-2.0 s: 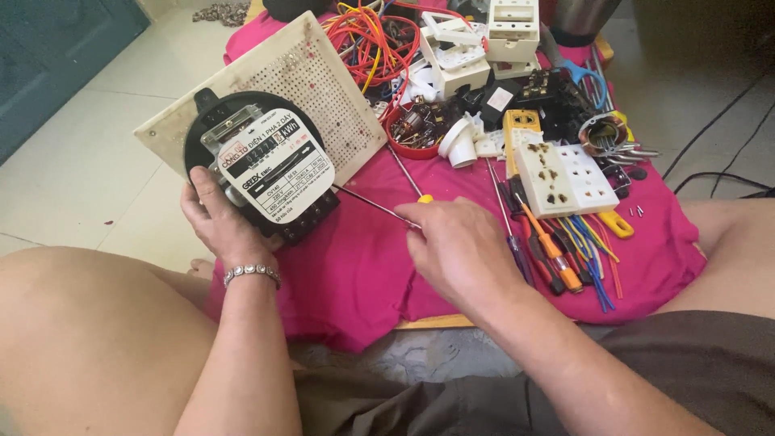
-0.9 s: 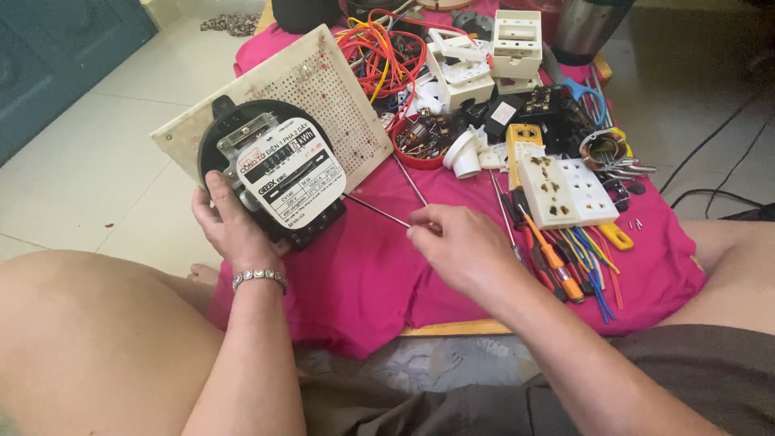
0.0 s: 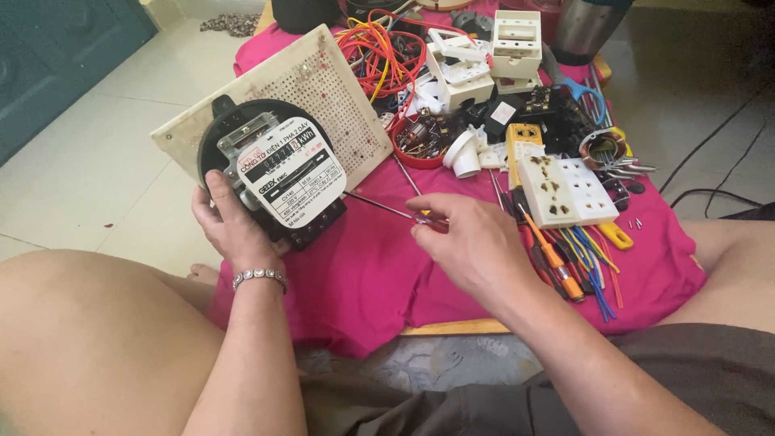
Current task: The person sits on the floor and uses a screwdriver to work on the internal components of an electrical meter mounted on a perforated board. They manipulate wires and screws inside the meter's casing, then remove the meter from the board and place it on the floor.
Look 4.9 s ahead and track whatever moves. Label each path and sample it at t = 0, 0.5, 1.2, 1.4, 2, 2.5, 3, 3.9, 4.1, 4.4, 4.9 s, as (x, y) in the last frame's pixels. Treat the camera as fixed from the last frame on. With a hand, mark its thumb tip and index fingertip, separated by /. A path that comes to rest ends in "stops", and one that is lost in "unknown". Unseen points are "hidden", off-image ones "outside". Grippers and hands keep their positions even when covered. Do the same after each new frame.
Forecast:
screwdriver with translucent red handle: (418, 219) (417, 224) (422, 217) (421, 226) (420, 215) (420, 222) (419, 222) (424, 224) (428, 215) (438, 225) (403, 246)
right hand: (422, 233)/(410, 210) (418, 227)/(421, 213) (425, 234)/(410, 208) (423, 229)/(416, 224) (427, 232)/(413, 210) (425, 241)/(420, 209) (429, 224)/(421, 218) (437, 239)/(423, 216) (447, 234)/(429, 214) (446, 237)/(435, 224) (371, 215)/(369, 211)

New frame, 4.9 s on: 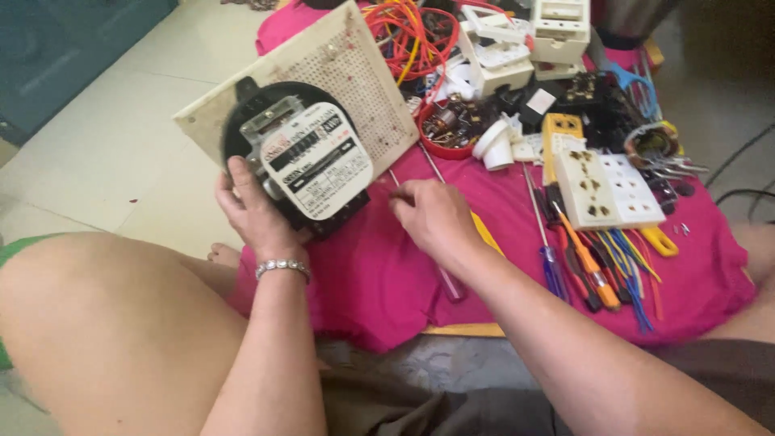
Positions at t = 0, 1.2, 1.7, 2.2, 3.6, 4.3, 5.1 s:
screwdriver with translucent red handle: (426, 239) (430, 236) (431, 240) (437, 231) (447, 231) (451, 193) (410, 185)
left hand: (236, 147)/(226, 160) (239, 150)/(230, 163) (243, 158)/(237, 168) (266, 157)/(230, 168) (223, 128)/(207, 148) (230, 130)/(206, 147) (254, 173)/(223, 170)
right hand: (395, 206)/(393, 201) (447, 175)/(442, 170) (425, 251)/(431, 229) (444, 238)/(443, 227) (454, 243)/(451, 227) (458, 219)/(466, 199) (437, 209)/(429, 195)

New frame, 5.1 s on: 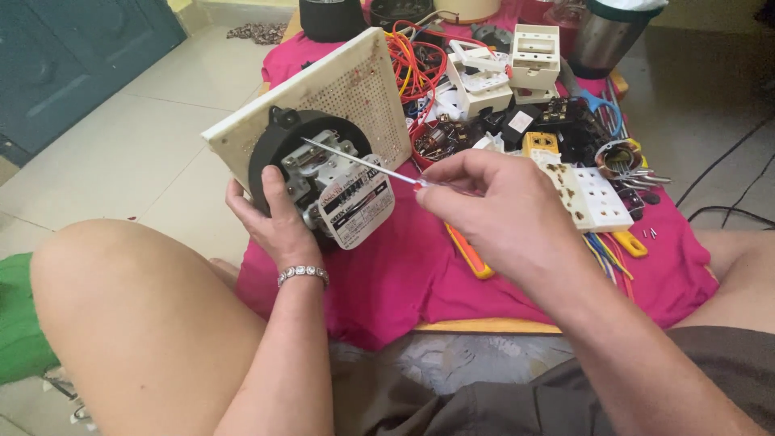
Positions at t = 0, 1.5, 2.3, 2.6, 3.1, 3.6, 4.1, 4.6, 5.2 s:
electric meter on perforated board: (318, 147) (314, 149) (309, 143) stops
screwdriver with translucent red handle: (409, 180) (375, 202) (363, 179) (337, 148) (325, 132) (322, 128) (322, 130) (332, 129) (333, 127)
left hand: (270, 174)/(238, 175) (281, 151)/(250, 155) (264, 141)/(245, 147) (251, 134)/(244, 145) (252, 123)/(239, 139) (251, 121)/(238, 138) (255, 122)/(238, 137) (249, 122)/(237, 136) (247, 122)/(238, 139)
right hand: (433, 198)/(425, 189) (385, 209)/(362, 191) (371, 195)/(359, 165) (349, 152)/(337, 143) (342, 135)/(319, 141) (337, 135)/(321, 136) (333, 134)/(320, 137) (340, 128)/(333, 137) (353, 138)/(369, 148)

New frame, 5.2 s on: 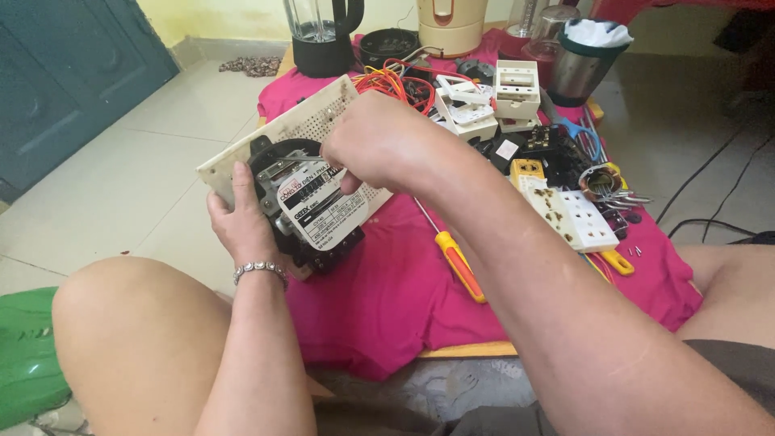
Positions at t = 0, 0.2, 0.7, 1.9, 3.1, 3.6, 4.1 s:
electric meter on perforated board: (300, 171) (299, 171) (300, 171) (298, 171) (320, 181) stops
screwdriver with translucent red handle: (329, 160) (325, 158) (322, 159) (310, 166) (389, 236) (388, 241) (383, 241)
left hand: (246, 157)/(236, 172) (245, 157)/(236, 171) (247, 157)/(236, 169) (248, 157)/(233, 171) (301, 171)/(235, 181) (300, 171)/(230, 184) (293, 186)/(246, 180)
right hand: (349, 170)/(365, 179) (349, 163)/(349, 185) (342, 169)/(352, 175) (325, 158)/(314, 184) (397, 249)/(382, 224) (395, 261)/(378, 235) (394, 264)/(378, 235)

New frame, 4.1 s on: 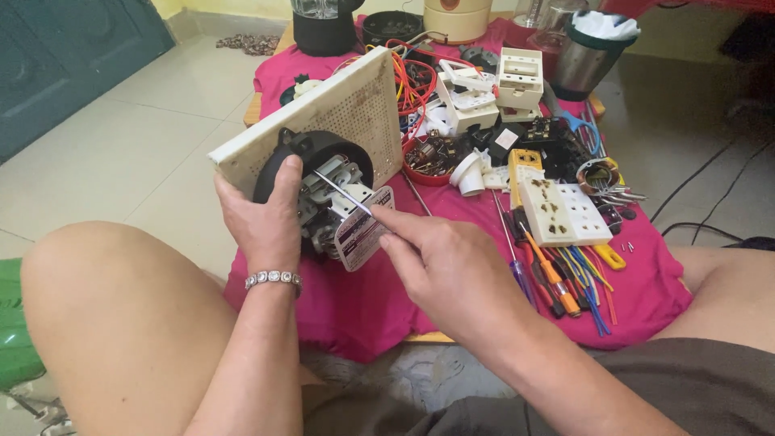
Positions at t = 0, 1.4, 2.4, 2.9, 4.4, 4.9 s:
screwdriver with translucent red handle: (381, 222) (402, 223) (402, 213) (399, 214) (403, 216) (413, 205)
left hand: (291, 164)/(242, 156) (311, 167)/(245, 165) (320, 191)/(239, 163) (319, 190)/(241, 162) (316, 188)/(251, 166) (316, 183)/(255, 161)
right hand: (392, 245)/(377, 216) (421, 232)/(405, 230) (415, 225)/(398, 215) (413, 227)/(394, 214) (414, 232)/(396, 212) (423, 221)/(411, 202)

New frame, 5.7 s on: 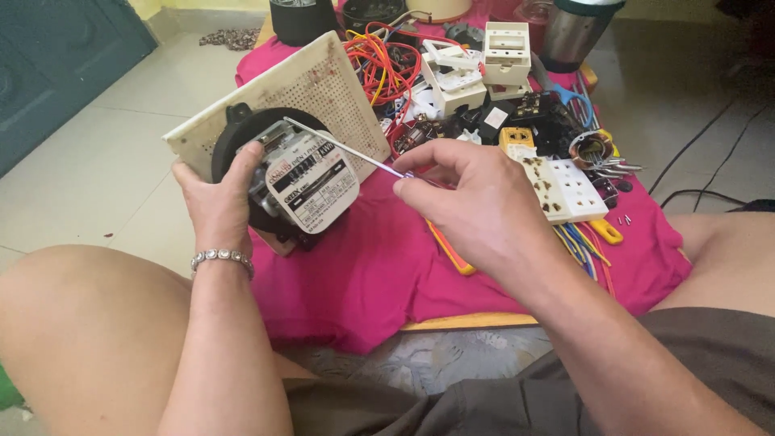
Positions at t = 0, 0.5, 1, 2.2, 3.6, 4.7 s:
screwdriver with translucent red handle: (392, 171) (372, 162) (329, 143) (313, 128) (330, 167) (343, 171)
left hand: (253, 149)/(210, 152) (241, 144)/(206, 147) (250, 149)/(213, 146) (248, 146)/(212, 149) (273, 161)/(215, 142) (273, 163)/(220, 146)
right hand: (406, 189)/(398, 180) (389, 179)/(375, 166) (340, 148)/(332, 134) (323, 125)/(313, 152) (352, 195)/(328, 164) (344, 189)/(332, 159)

